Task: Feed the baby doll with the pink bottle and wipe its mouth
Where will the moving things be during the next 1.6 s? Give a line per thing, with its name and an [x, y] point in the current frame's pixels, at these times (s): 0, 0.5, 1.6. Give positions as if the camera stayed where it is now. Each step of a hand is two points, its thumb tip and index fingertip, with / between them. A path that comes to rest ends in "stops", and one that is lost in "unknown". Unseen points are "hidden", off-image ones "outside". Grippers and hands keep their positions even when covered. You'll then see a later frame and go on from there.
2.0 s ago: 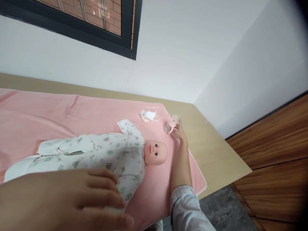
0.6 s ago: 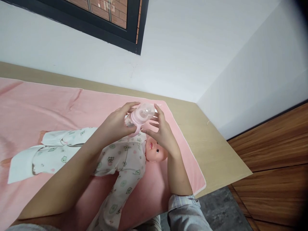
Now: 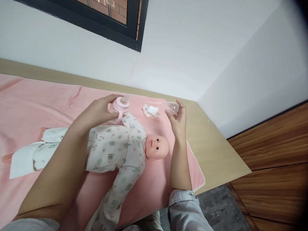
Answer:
pink baby bottle: [119, 107] [82, 105] [79, 111]
clear bottle cap: [172, 108] [169, 124] [169, 125]
left hand: [120, 113]/[125, 99] [91, 110]/[76, 94] [79, 98]/[58, 105]
right hand: [167, 111]/[176, 100] [168, 125]/[172, 119] [172, 122]/[175, 121]

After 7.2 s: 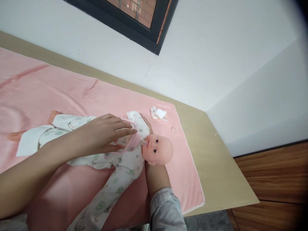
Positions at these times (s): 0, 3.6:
pink baby bottle: [132, 139] [123, 127]
left hand: [123, 145]/[137, 134] [118, 127]/[133, 120]
right hand: [155, 168]/[156, 166] [153, 163]/[155, 160]

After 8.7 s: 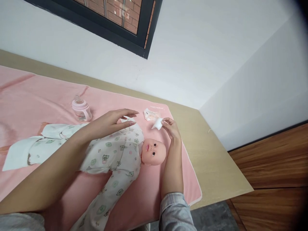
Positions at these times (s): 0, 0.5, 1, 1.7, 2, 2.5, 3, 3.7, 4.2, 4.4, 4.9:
white wipe: [157, 124] [139, 134] [138, 133] [140, 149] [141, 151] [143, 152] [142, 149] [145, 145] [146, 141] [147, 141] [148, 142]
left hand: [135, 123]/[139, 114] [137, 136]/[140, 128] [137, 136]/[135, 138] [140, 144]/[138, 147] [142, 146]/[138, 151] [142, 147]/[139, 152] [142, 145]/[138, 149] [142, 143]/[146, 144] [141, 140]/[148, 143] [141, 141]/[148, 145] [142, 143]/[150, 147]
right hand: [162, 122]/[163, 121] [148, 133]/[144, 128] [141, 130]/[141, 112] [159, 124]/[159, 117] [158, 127]/[158, 125] stops

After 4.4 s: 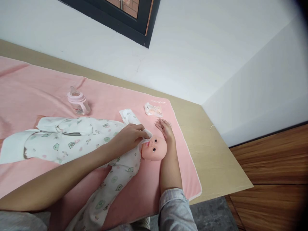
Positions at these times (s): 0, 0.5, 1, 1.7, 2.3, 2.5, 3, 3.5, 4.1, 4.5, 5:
white wipe: [147, 136] [148, 138] [147, 136] [146, 140] [146, 140] [146, 140] [147, 135] [148, 134] [149, 137] [148, 135] [132, 121]
left hand: [140, 136]/[148, 140] [141, 138]/[150, 143] [143, 137]/[148, 141] [141, 142]/[146, 145] [144, 143]/[147, 145] [143, 141]/[146, 144] [143, 138]/[148, 140] [140, 136]/[149, 140] [139, 139]/[151, 144] [140, 137]/[149, 141] [125, 118]/[131, 121]
right hand: [160, 120]/[160, 120] [161, 120]/[160, 120] [160, 120]/[160, 120] [160, 120]/[160, 120] [160, 120]/[160, 120] [160, 120]/[160, 120] [160, 120]/[160, 120] [161, 120]/[160, 120] [160, 120]/[160, 120] [160, 120]/[160, 120] [150, 126]/[145, 127]

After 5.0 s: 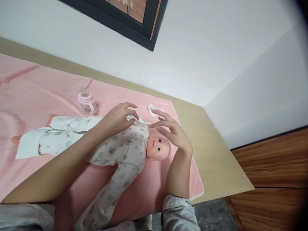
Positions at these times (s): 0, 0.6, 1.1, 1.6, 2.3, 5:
pink baby bottle: [87, 103] [87, 103] [85, 103] [86, 103] [87, 99] [177, 124]
clear bottle cap: hidden hidden [169, 125] [171, 119] [171, 127] [185, 119]
white wipe: [138, 121] [158, 113] [158, 103] [157, 109] stops
left hand: [132, 118]/[138, 121] [88, 89]/[89, 82] [82, 100]/[75, 87] [88, 105]/[87, 93] [92, 100]/[84, 90] unknown
right hand: [158, 127]/[152, 127] [164, 116]/[161, 113] [159, 109]/[160, 103] [172, 118]/[172, 115] [169, 127]/[177, 123] [182, 124]/[186, 123]

